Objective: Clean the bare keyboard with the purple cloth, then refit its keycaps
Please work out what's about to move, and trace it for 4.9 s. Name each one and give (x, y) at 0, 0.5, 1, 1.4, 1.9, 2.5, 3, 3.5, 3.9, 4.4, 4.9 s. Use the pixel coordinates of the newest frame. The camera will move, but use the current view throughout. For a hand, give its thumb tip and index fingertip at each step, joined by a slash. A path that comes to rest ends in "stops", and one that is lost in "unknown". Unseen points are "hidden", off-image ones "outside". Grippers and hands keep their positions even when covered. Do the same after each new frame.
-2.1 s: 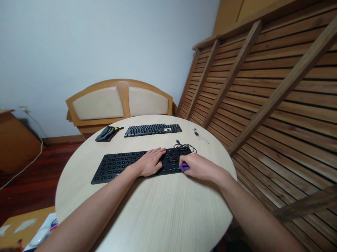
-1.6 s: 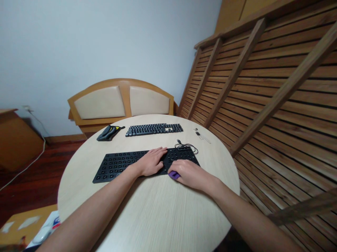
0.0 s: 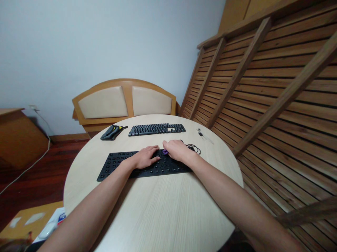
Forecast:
purple cloth: (165, 152) (165, 157) (166, 166) (170, 174) (171, 173) (191, 172) (192, 166) (178, 165) (184, 157) (179, 160) (185, 159)
right hand: (169, 149)/(165, 146) (168, 153)/(165, 150) (167, 161)/(167, 160) (174, 172)/(171, 171) (175, 174)/(172, 173) (195, 172)/(191, 172) (196, 168)/(191, 165) (180, 167)/(175, 166) (185, 160)/(181, 159) (182, 161)/(174, 161) (187, 163)/(179, 160)

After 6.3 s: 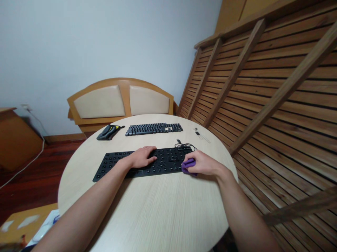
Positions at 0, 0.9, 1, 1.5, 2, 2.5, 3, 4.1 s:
purple cloth: (189, 166) (175, 173) (178, 172) (198, 169) (200, 168) (205, 166) (202, 169) (204, 163)
bare black wired keyboard: (146, 162) (146, 163) (146, 163) (146, 163) (146, 163) (146, 163) (147, 163) (153, 164)
left hand: (157, 158)/(156, 149) (156, 158)/(156, 149) (157, 158)/(156, 148) (157, 158)/(157, 149) (157, 157)/(156, 149) (157, 158)/(156, 149) (157, 157)/(157, 149) (164, 160)/(164, 149)
right hand: (190, 170)/(185, 169) (177, 173)/(170, 175) (180, 173)/(172, 175) (199, 171)/(192, 171) (201, 169)/(194, 169) (205, 168)/(199, 168) (203, 170)/(197, 170) (204, 165)/(200, 165)

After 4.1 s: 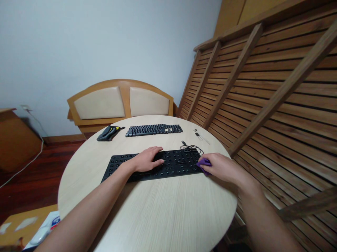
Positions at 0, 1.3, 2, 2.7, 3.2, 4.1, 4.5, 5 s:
purple cloth: (204, 164) (166, 155) (165, 153) (167, 156) stops
left hand: (164, 161)/(164, 150) (167, 148)/(163, 148) (160, 150)/(163, 146) (155, 157)/(162, 157) (162, 156)/(163, 157) (163, 156)/(163, 157) (160, 157)/(161, 157) (159, 161)/(160, 161)
right hand: (204, 166)/(199, 166) (167, 158)/(164, 152) (172, 155)/(169, 144) (175, 156)/(171, 152) (173, 154)/(171, 155) (171, 151)/(170, 152) (171, 157)/(168, 153) (172, 158)/(170, 157)

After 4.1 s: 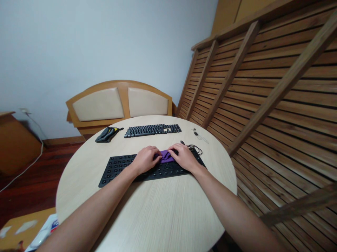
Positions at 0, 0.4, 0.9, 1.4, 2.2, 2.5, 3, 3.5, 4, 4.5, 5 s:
left hand: (161, 156)/(161, 157) (158, 157)/(160, 158) (158, 161)/(159, 161) (160, 158)/(160, 154) (165, 154)/(166, 152) (165, 153)/(165, 154) (166, 151)/(164, 151) (165, 152)/(162, 150) stops
right hand: (169, 151)/(168, 152) (169, 157)/(167, 153) (170, 158)/(168, 157) (169, 159)/(168, 152) (169, 152)/(167, 150) (169, 152)/(168, 141) (168, 154)/(169, 146) (170, 153)/(169, 148) (169, 153)/(168, 148) (173, 154)/(167, 154) (175, 153)/(166, 153)

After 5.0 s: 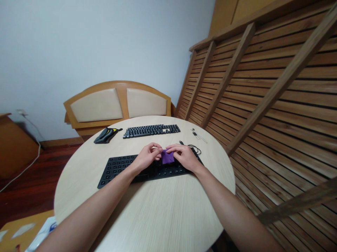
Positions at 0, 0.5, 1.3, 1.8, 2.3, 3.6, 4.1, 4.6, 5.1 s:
purple cloth: (167, 157) (168, 154) (171, 156) (173, 152) (171, 154) (161, 151) (179, 147) (176, 151) (176, 158)
bare black wired keyboard: (152, 167) (152, 167) (153, 166) (152, 166) (159, 167) stops
left hand: (166, 150)/(161, 149) (166, 153)/(162, 148) (164, 178)/(161, 152) (164, 179)/(162, 153) (171, 180)/(165, 152) (160, 179)/(158, 154) stops
right hand: (175, 153)/(165, 153) (168, 153)/(167, 147) (174, 157)/(167, 159) (175, 154)/(168, 152) (175, 155)/(168, 154) (162, 153)/(157, 152) (181, 148)/(177, 148) (179, 152)/(174, 153) (178, 156)/(176, 158)

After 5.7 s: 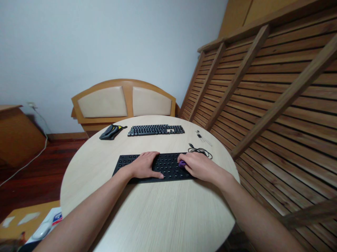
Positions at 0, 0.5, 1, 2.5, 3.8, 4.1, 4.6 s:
purple cloth: (182, 163) (177, 165) (179, 161) (177, 174) (187, 176) (195, 177) (186, 180)
right hand: (184, 163)/(180, 164) (178, 163)/(176, 165) (181, 162)/(176, 162) (179, 177)/(173, 176) (189, 179)/(183, 178) (196, 177)/(192, 177) (187, 182)/(183, 180)

